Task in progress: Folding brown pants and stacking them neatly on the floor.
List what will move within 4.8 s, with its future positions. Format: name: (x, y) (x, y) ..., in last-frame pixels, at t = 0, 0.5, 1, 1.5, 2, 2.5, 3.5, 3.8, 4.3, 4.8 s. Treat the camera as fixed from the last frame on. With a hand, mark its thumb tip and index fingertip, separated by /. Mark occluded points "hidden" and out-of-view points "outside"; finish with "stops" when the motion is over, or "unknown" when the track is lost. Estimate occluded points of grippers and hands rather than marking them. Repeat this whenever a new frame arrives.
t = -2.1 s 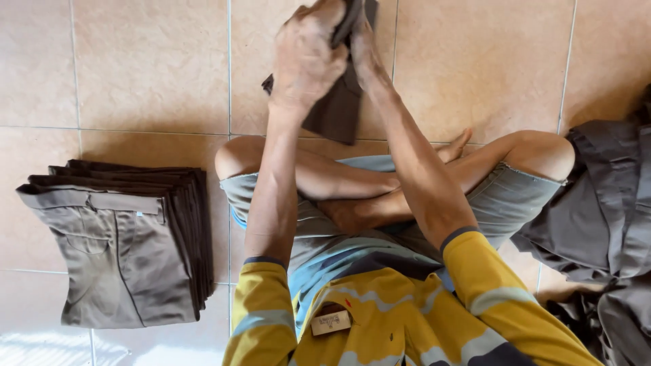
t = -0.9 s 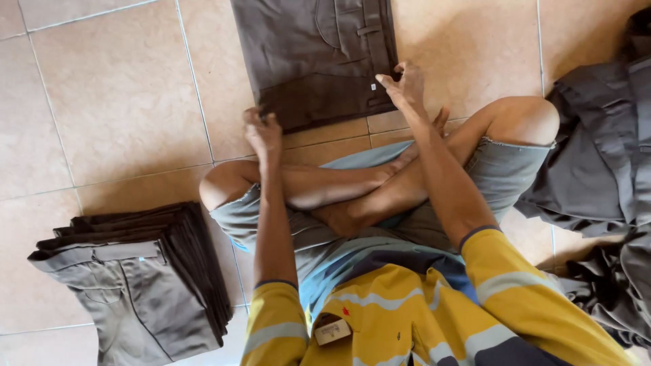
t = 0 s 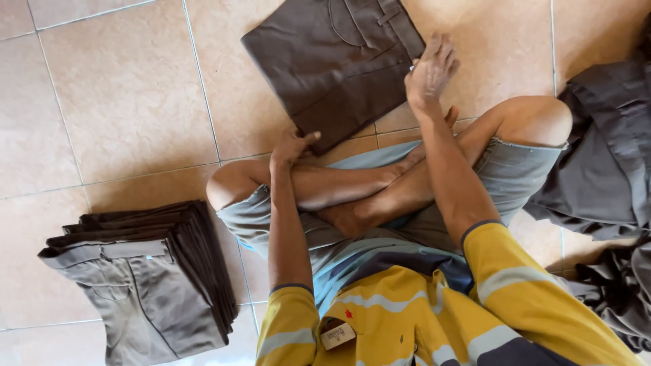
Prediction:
brown pants: (334, 63) (335, 65) (338, 58) (332, 62) (301, 65) (301, 67) (308, 62) (309, 57) (306, 57) (303, 54)
left hand: (314, 137)/(307, 139) (304, 131)/(300, 139) (245, 60)/(240, 69) (288, 100)/(273, 104) (251, 109)/(236, 97) (310, 109)/(267, 81) (310, 113)/(271, 83) (276, 80)/(251, 70) (262, 53)/(232, 42) (249, 33)/(218, 18)
right hand: (414, 65)/(431, 35) (372, 96)/(371, 71) (341, 150)/(325, 140) (349, 150)/(327, 137) (349, 126)/(346, 123) (377, 75)/(383, 75) (365, 73)/(386, 61) (365, 79)/(381, 67) (358, 78)/(376, 63) (356, 77)/(374, 60)

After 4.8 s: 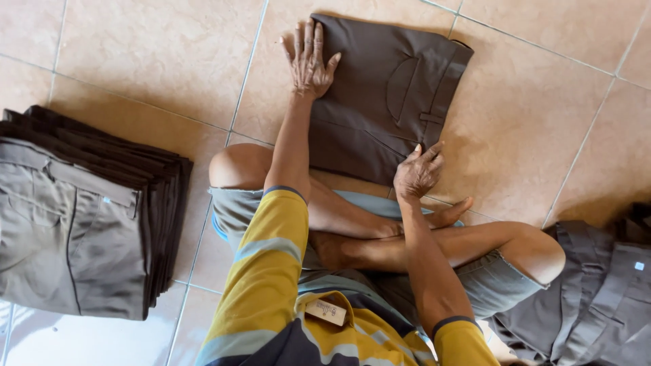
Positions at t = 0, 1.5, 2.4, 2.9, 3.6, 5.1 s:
brown pants: (380, 100) (383, 116) stops
left hand: (341, 53)/(320, 23) (365, 145)/(336, 107) (366, 137)/(332, 100) (367, 135)/(335, 98) (337, 112)/(312, 107) (323, 103)/(309, 102)
right hand: (419, 146)/(443, 142) (434, 150)/(448, 149) (412, 146)/(442, 125) (412, 144)/(432, 124) (440, 141)/(460, 141) (439, 140)/(452, 143)

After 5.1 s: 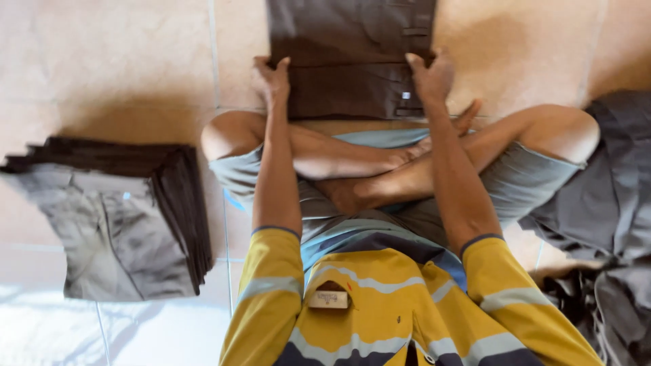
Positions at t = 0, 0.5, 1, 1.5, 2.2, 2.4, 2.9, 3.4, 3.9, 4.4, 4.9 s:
left hand: (284, 56)/(270, 60) (297, 50)/(274, 56) (301, 61)/(277, 63) (292, 57)/(279, 62) (290, 67)/(275, 69) (291, 85)/(275, 76) (294, 102)/(277, 93) (290, 77)/(268, 77) (295, 66)/(272, 63) (298, 61)/(276, 62) (295, 56)/(274, 60)
right hand: (412, 54)/(431, 53) (405, 56)/(432, 47) (419, 50)/(434, 50) (423, 52)/(435, 48) (411, 82)/(423, 81) (414, 86)/(423, 84) (418, 80)/(428, 80) (420, 63)/(439, 60) (375, 68)/(391, 39) (417, 49)/(436, 53) (419, 42)/(440, 45)

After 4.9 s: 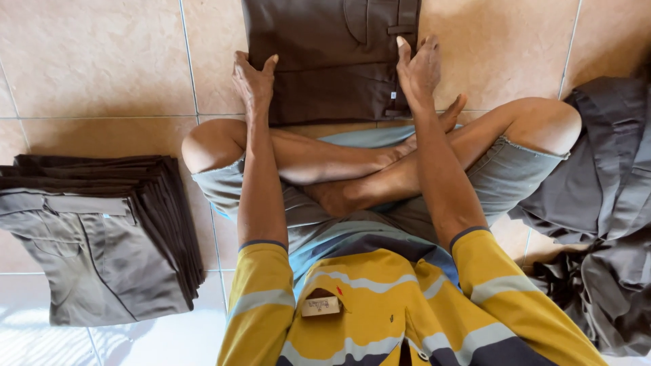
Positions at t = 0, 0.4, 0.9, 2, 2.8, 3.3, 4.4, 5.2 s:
brown pants: (332, 49) (335, 49) (334, 42) (82, 180) (130, 311) (94, 280) stops
left hand: (277, 57)/(255, 62) (278, 64)/(262, 62) (271, 63)/(250, 49) outside outside (99, 343)/outside (487, 13)/outside (620, 229)/outside
right hand: (402, 40)/(422, 43) (399, 44)/(417, 44) (404, 34)/(410, 31) (2, 99)/(37, 98) (107, 279)/(81, 276) (61, 262)/(40, 235) (623, 69)/outside (576, 247)/outside

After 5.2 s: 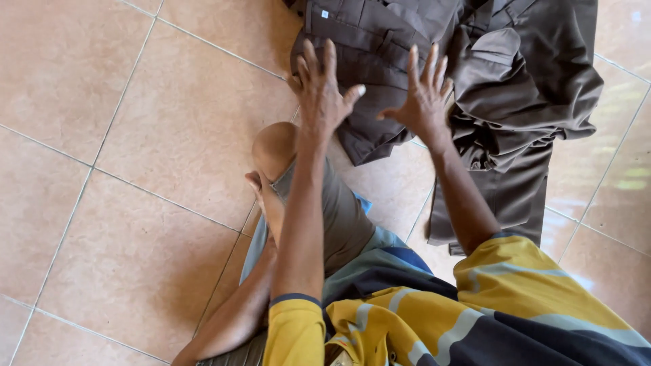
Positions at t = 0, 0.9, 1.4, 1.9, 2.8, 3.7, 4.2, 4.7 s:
brown pants: (371, 61) (352, 70) (332, 64) (339, 35) (116, 209) (143, 249) (59, 322) (161, 214)
left hand: (362, 87)/(329, 43) (348, 93)/(320, 78) (339, 94)/(318, 76) (344, 73)/(318, 55) (130, 249)/(99, 253) (169, 275)/(161, 272) (83, 342)/(61, 337) (214, 253)/(181, 264)
right hand: (379, 116)/(412, 49) (338, 132)/(358, 117) (338, 121)/(373, 73) (349, 84)/(375, 72) (176, 231)/(146, 196) (155, 282)/(154, 250) (108, 284)/(107, 281) (186, 218)/(193, 201)

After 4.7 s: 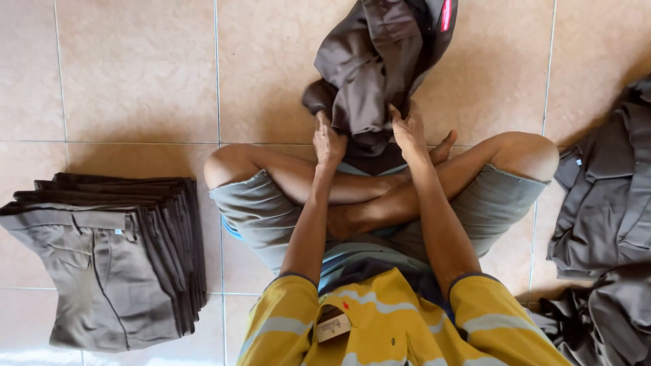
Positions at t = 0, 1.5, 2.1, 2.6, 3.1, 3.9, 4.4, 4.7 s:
brown pants: (374, 76) (288, 93) (292, 108) (289, 111) (290, 114) (274, 112) (278, 114) (280, 108)
left hand: (339, 136)/(317, 112) (280, 78)/(267, 50) (327, 127)/(331, 119) (339, 145)/(340, 134) (355, 148)/(358, 132) (322, 89)/(322, 85) (264, 93)/(269, 95) (298, 56)/(294, 49)
right hand: (389, 103)/(399, 100) (356, 141)/(367, 118) (390, 94)/(401, 89) (364, 65)/(385, 67) (383, 91)/(391, 84) (370, 127)/(372, 95) (385, 138)/(392, 127) (375, 131)/(403, 107)

